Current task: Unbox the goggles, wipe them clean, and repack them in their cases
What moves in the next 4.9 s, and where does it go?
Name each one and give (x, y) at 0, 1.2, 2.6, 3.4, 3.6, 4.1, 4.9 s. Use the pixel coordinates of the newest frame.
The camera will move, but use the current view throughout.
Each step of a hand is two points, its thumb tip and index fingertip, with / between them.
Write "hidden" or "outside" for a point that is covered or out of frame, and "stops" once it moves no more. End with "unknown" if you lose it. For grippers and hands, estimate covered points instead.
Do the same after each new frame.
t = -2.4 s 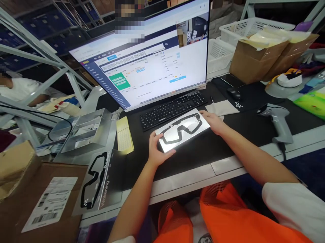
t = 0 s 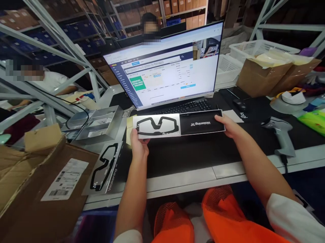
silver box sleeve with goggles print: (157, 126) (172, 135) (162, 134) (163, 132) (161, 131) (165, 132) (169, 131)
silver inner box tray: (202, 125) (203, 137) stops
black zippered goggles case: (202, 123) (199, 136) stops
left hand: (132, 128)/(138, 126) (150, 128)/(162, 132) (140, 131)/(140, 129) (140, 133)/(141, 128) (138, 132)/(139, 128) (144, 130)/(147, 128) (147, 131)/(151, 129)
right hand: (214, 117)/(212, 115) (185, 154)/(178, 150) (174, 123)/(162, 128) (175, 119)/(166, 124) (172, 122)/(165, 130) (171, 138)/(167, 137) (178, 150)/(179, 147)

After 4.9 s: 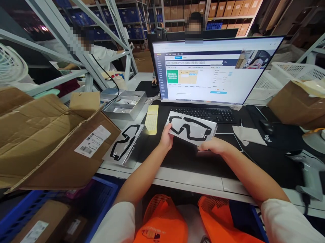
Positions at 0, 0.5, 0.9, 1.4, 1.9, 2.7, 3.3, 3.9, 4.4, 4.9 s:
silver box sleeve with goggles print: (191, 128) (186, 128) (183, 130) (185, 123) (162, 116) (156, 121) stops
silver inner box tray: (226, 144) (226, 144) (226, 144) (226, 144) (226, 144) (226, 144) (222, 143) (226, 146) (223, 143) (223, 128)
black zippered goggles case: (227, 141) (227, 141) (227, 141) (227, 141) (227, 141) (227, 141) (223, 138) (241, 136) (218, 128) (244, 120)
left hand: (170, 122)/(173, 121) (168, 121)/(172, 121) (166, 122)/(171, 119) (167, 122)/(170, 120) (169, 126)/(141, 114) (181, 132)/(172, 126) (241, 151)/(239, 147) (234, 144)/(231, 140) (211, 124)/(204, 116) (210, 137)/(212, 103)
right hand: (198, 148)/(199, 146) (197, 139)/(194, 138) (196, 134)/(191, 132) (200, 123)/(198, 130) (202, 120)/(200, 119) (231, 128)/(227, 128) (231, 133)/(228, 133) (230, 134)/(226, 133) (232, 132)/(224, 126) (233, 136)/(233, 123)

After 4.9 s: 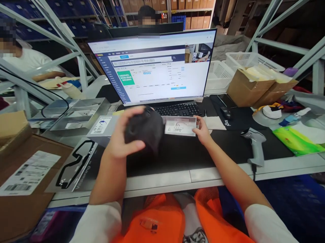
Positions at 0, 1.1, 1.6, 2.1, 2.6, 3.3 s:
black zippered goggles case: (145, 130) (181, 144) (189, 141) (187, 144) (190, 142) (178, 134)
left hand: (146, 145)/(141, 108) (182, 155)/(189, 132) (192, 154)/(193, 133) (193, 139)/(196, 141) (178, 139)/(184, 137) (168, 139)/(171, 140)
right hand: (193, 130)/(193, 117) (201, 118)/(200, 117) (198, 143)/(206, 151) (192, 146)/(196, 149) (199, 151)/(206, 158) (175, 152)/(181, 158)

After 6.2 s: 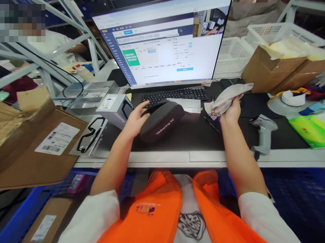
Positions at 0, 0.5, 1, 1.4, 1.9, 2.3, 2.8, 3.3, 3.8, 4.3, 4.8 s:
black zippered goggles case: (162, 122) (181, 98) (183, 101) (169, 94) stops
gray cloth drawstring pouch: (230, 98) (226, 100) (219, 99) (193, 102) (158, 109) (166, 108) (167, 120) (164, 108) (161, 101) (161, 93) (163, 92)
purple goggles: hidden hidden hidden hidden hidden hidden hidden hidden (163, 103) (164, 98) (166, 92)
left hand: (151, 113)/(152, 102) (179, 86)/(186, 86) (179, 94)/(185, 88) (183, 111)/(186, 106) (160, 99)/(158, 100) (164, 103)/(166, 102) (163, 111)/(162, 114) (162, 108)/(165, 105) (156, 98)/(164, 92) (158, 97)/(161, 82) (159, 99)/(164, 84)
right hand: (237, 96)/(233, 95) (236, 95)/(231, 96) (226, 95)/(222, 95) (198, 100)/(193, 100) (161, 110)/(156, 102) (169, 102)/(165, 100) (171, 108)/(175, 111) (175, 102)/(180, 111) (168, 107)/(171, 111) (168, 104)/(168, 104) (168, 100)/(168, 101)

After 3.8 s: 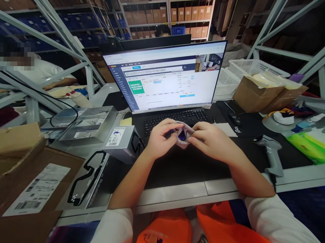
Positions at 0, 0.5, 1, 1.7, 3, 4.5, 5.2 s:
gray cloth drawstring pouch: (183, 136) (181, 127) (183, 125) (192, 122) (201, 125) stops
purple goggles: (182, 136) (181, 130) (184, 124) (199, 107) (222, 125) (187, 115) (189, 115)
white protective paper strip: hidden hidden hidden hidden (232, 117) (217, 131) (199, 119)
left hand: (175, 132)/(184, 126) (176, 130)/(180, 116) (176, 131)/(183, 117) (184, 128)/(185, 122) (200, 126)/(198, 127) (172, 116)/(174, 117) (180, 118)/(181, 117)
right hand: (189, 140)/(190, 142) (187, 136)/(185, 135) (185, 131)/(185, 132) (211, 105)/(208, 110) (236, 103)/(223, 108) (204, 115)/(208, 120) (198, 115)/(193, 118)

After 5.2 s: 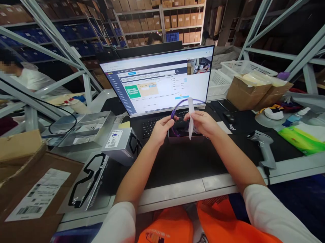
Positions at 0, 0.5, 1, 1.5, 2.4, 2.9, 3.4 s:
purple goggles: (182, 115) (150, 98) (152, 100) (159, 101) (157, 100) (161, 104) (156, 105)
white protective paper strip: (191, 117) (199, 107) (170, 130) (172, 131) (174, 127) stops
left hand: (174, 118)/(175, 117) (142, 107)/(145, 106) (143, 108)/(147, 106) (149, 107)/(150, 107) (149, 105)/(151, 107) (156, 109)/(155, 112) (152, 116)/(153, 115)
right hand: (189, 114)/(186, 118) (192, 112)/(191, 116) (173, 134)/(175, 137) (171, 133)/(175, 133) (212, 148)/(207, 140) outside/(322, 168) outside/(320, 183)

